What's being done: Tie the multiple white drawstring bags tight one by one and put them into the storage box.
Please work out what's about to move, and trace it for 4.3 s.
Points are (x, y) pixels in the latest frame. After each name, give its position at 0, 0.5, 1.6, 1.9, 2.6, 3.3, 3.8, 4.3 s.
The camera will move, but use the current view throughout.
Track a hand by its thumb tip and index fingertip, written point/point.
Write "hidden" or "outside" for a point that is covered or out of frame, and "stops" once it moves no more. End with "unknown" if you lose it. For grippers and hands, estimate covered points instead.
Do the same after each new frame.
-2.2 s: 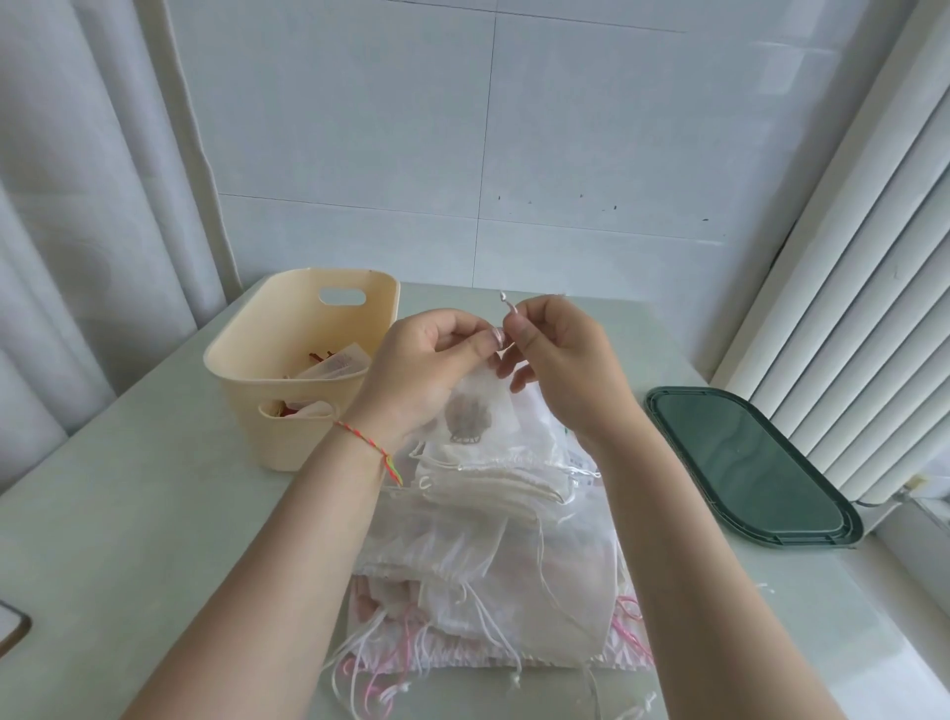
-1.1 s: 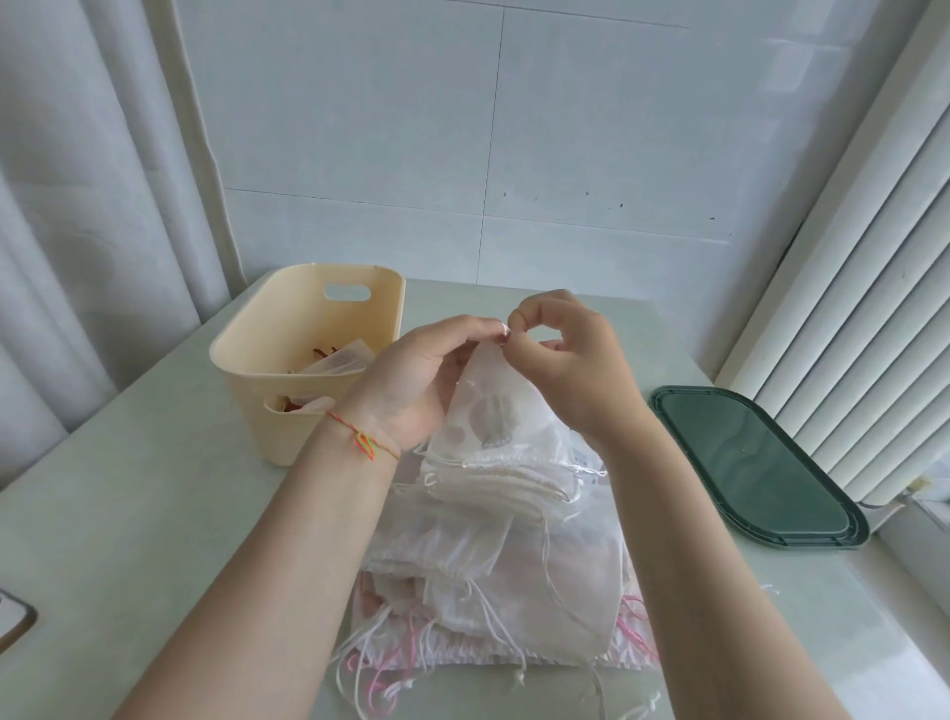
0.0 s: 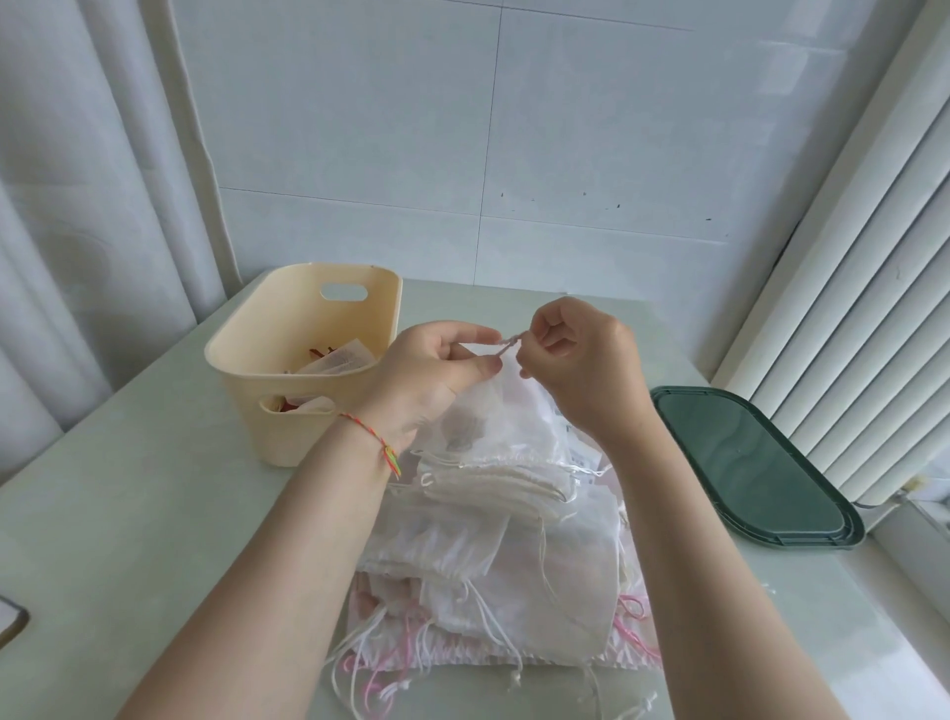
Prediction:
small white drawstring bag: (482, 404) (500, 376) (325, 348) stops
small white drawstring bag: (505, 448) (505, 448) (505, 448) (507, 463) (509, 417) (527, 404) (529, 410) (500, 426)
left hand: (500, 360)/(500, 334) (530, 308)/(535, 309) (461, 418)/(476, 411) (468, 439)/(473, 422) (457, 387)/(458, 398) (450, 367)/(444, 411) (452, 337)/(465, 346) (436, 350)/(460, 367)
right hand: (530, 345)/(532, 344) (532, 303)/(527, 316) (491, 412)/(485, 413) (546, 448)/(531, 422) (554, 383)/(552, 392) (585, 378)/(580, 390) (583, 345)/(590, 365) (546, 354)/(527, 375)

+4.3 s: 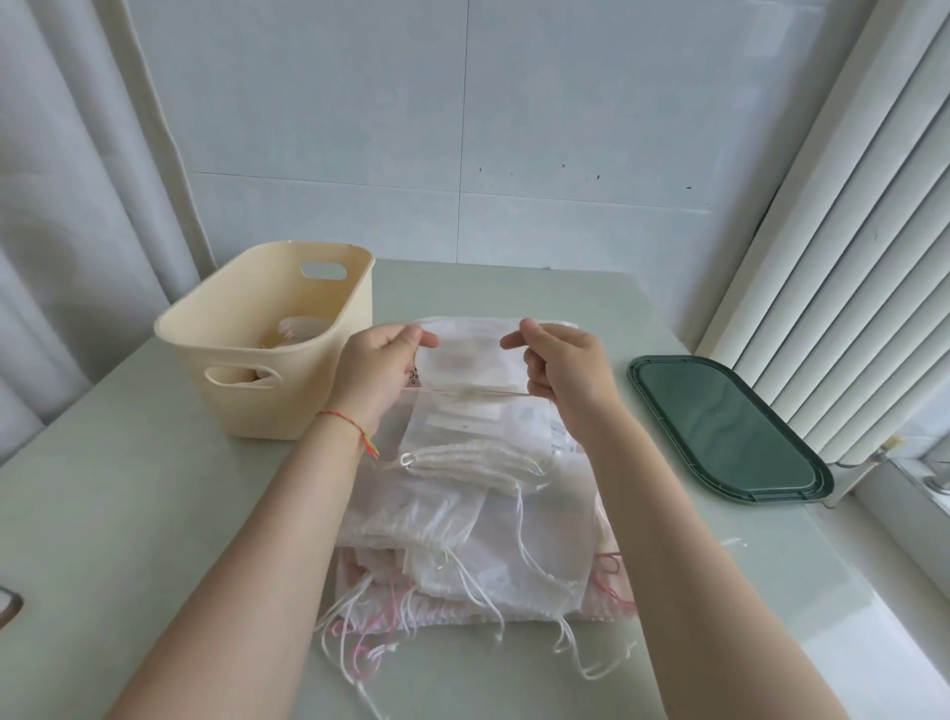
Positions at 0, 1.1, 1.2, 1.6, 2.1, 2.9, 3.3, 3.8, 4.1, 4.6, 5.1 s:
left hand: (414, 328)/(438, 343) (464, 365)/(464, 374) (452, 345)/(457, 357) (448, 324)/(450, 334) (496, 370)/(499, 383) (488, 348)/(495, 378) (472, 347)/(487, 363) (491, 350)/(497, 373) (476, 345)/(491, 358) (478, 370)/(480, 347) (476, 358)/(485, 346)
right hand: (522, 327)/(504, 348) (534, 317)/(534, 314) (516, 330)/(540, 313) (493, 392)/(494, 389) (514, 347)/(529, 376) (484, 371)/(495, 348) (542, 347)/(511, 351) (510, 375)/(490, 369) (519, 366)/(503, 362) (493, 361)/(502, 373) (494, 363)/(491, 343)

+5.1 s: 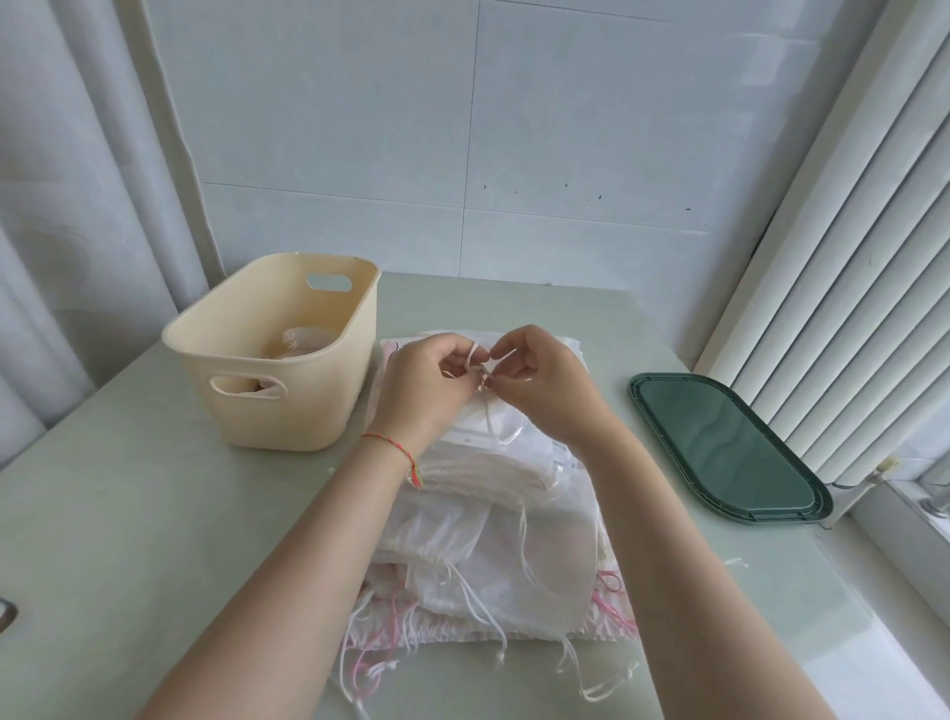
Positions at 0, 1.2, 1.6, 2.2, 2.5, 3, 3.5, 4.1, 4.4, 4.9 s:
left hand: (480, 373)/(489, 361) (474, 370)/(473, 373) (463, 375)/(460, 380) (420, 284)/(470, 370) (497, 399)/(475, 430) (458, 380)/(457, 388) (489, 366)/(503, 371) (489, 374)/(499, 395) (470, 369)/(479, 392) (481, 368)/(487, 368)
right hand: (498, 378)/(495, 358) (563, 342)/(542, 354) (537, 355)/(559, 367) (516, 380)/(513, 386) (511, 378)/(508, 382) (515, 372)/(508, 378) (496, 375)/(498, 385) (514, 325)/(505, 289) (482, 381)/(485, 378) (481, 391)/(504, 371)

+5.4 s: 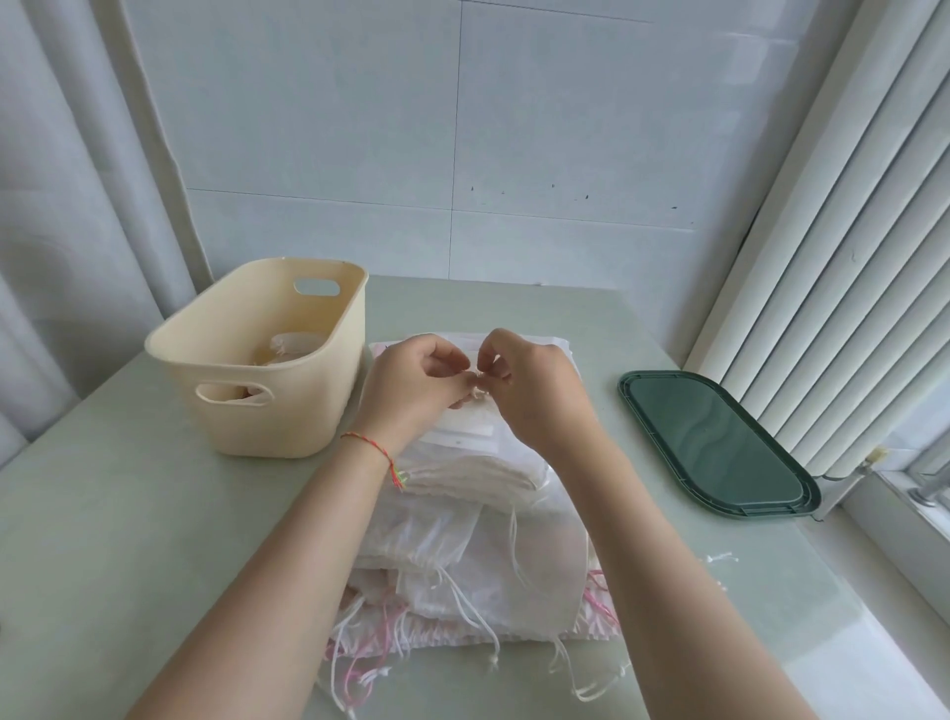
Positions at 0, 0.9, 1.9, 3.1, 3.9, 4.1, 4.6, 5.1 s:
small white drawstring bag: (469, 416) (474, 410) (494, 415) (485, 408) (442, 363) (349, 255) (240, 368) (262, 383)
cream plastic storage box: (263, 356) (263, 356) (263, 356) (263, 356) (263, 356) (302, 356) (315, 352) (305, 349)
left hand: (478, 377)/(467, 368) (472, 367)/(466, 361) (474, 435)/(463, 432) (452, 383)/(430, 394) (410, 313)/(409, 295) (218, 314)/(221, 282) (211, 353)/(209, 312) (246, 350)/(206, 311)
right hand: (485, 372)/(483, 368) (476, 378)/(479, 391) (527, 364)/(517, 365) (529, 412)/(529, 407) (452, 338)/(461, 329) (387, 242)/(394, 236) (273, 345)/(286, 346) (202, 305)/(269, 341)

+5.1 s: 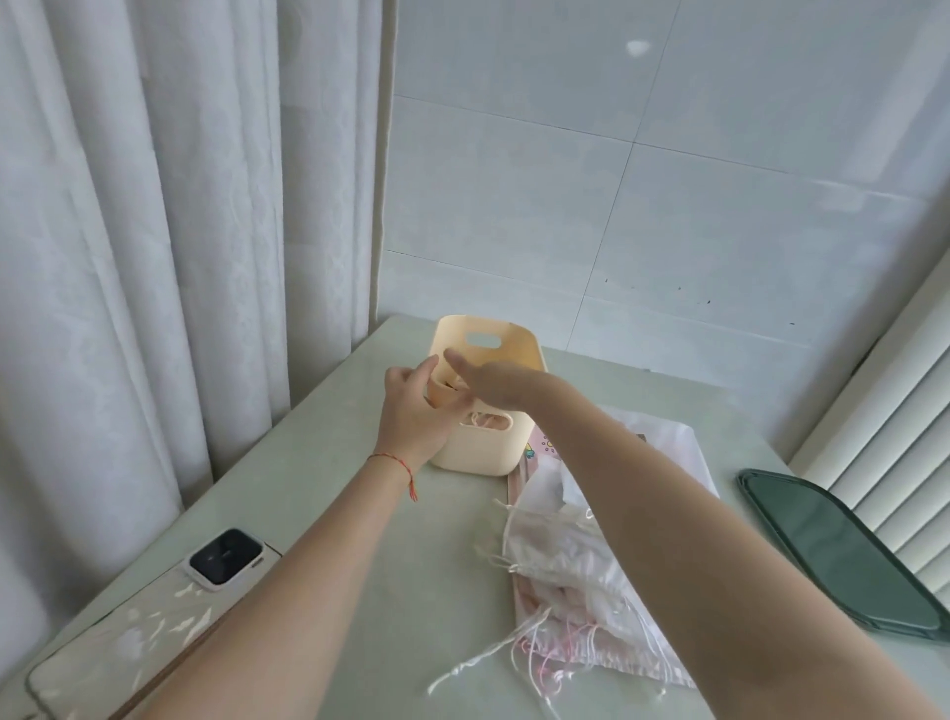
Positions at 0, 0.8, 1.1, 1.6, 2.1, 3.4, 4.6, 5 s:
small white drawstring bag: (579, 490) (607, 495) (613, 495) (603, 457) (603, 466) (613, 504) (612, 505) (621, 511)
cream plastic storage box: (487, 395) (518, 393) stops
left hand: (476, 391)/(437, 355) (645, 522)/(631, 510) (600, 458)/(598, 467) (594, 408)/(591, 431) (545, 407)/(536, 415) (657, 403)/(650, 457) (632, 446)/(636, 458) (676, 473)/(680, 500)
right hand: (447, 352)/(466, 384) (654, 537)/(654, 525) (694, 489)/(694, 498) (670, 438)/(667, 440) (730, 442)/(747, 466) (627, 454)/(626, 440) (660, 453)/(673, 479) (671, 413)/(651, 413)

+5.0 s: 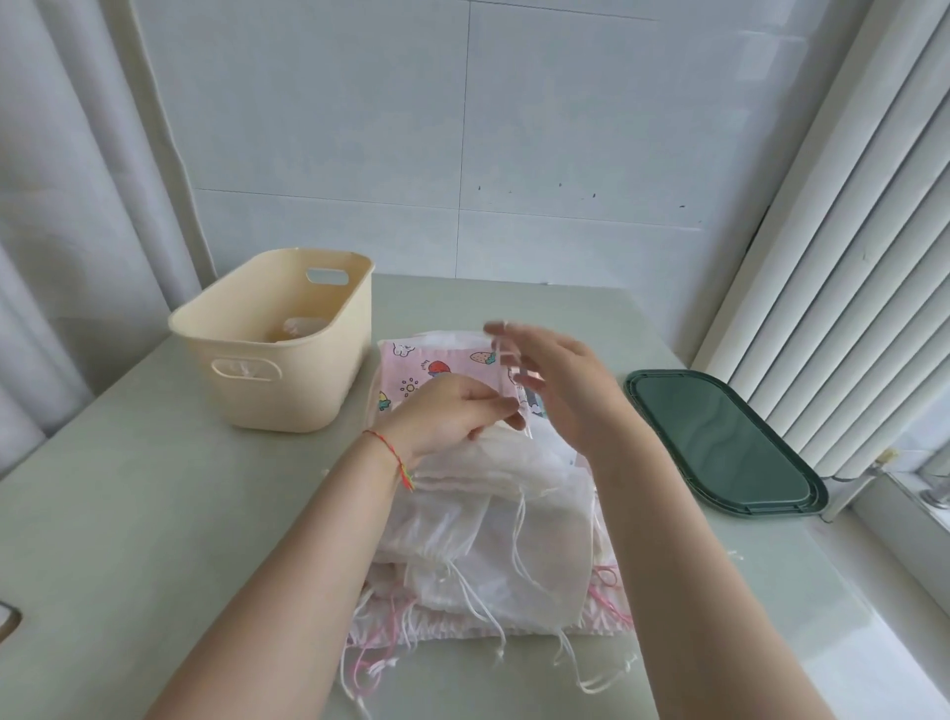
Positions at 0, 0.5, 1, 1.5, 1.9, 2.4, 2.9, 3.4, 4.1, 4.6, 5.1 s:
small white drawstring bag: (497, 445) (484, 442) (478, 427) (485, 440) (482, 438) (487, 431) (490, 427) (486, 428) (480, 424) (494, 428) (487, 427)
left hand: (523, 399)/(522, 430) (490, 368)/(495, 403) (460, 349)/(477, 366) (489, 395)/(488, 371) (477, 392)/(482, 363) (487, 374)/(489, 357) (475, 372)/(473, 374) (469, 370)/(469, 379) (433, 324)/(454, 349) (488, 394)/(458, 418) (464, 358)/(473, 373)
right hand: (506, 331)/(486, 335) (512, 370)/(493, 368) (486, 375)/(492, 394) (502, 388)/(485, 364) (485, 392)/(483, 360) (488, 388)/(492, 341) (523, 378)/(508, 350) (553, 339)/(567, 353) (490, 407)/(501, 404) (501, 383)/(506, 388) (492, 392)/(491, 395)

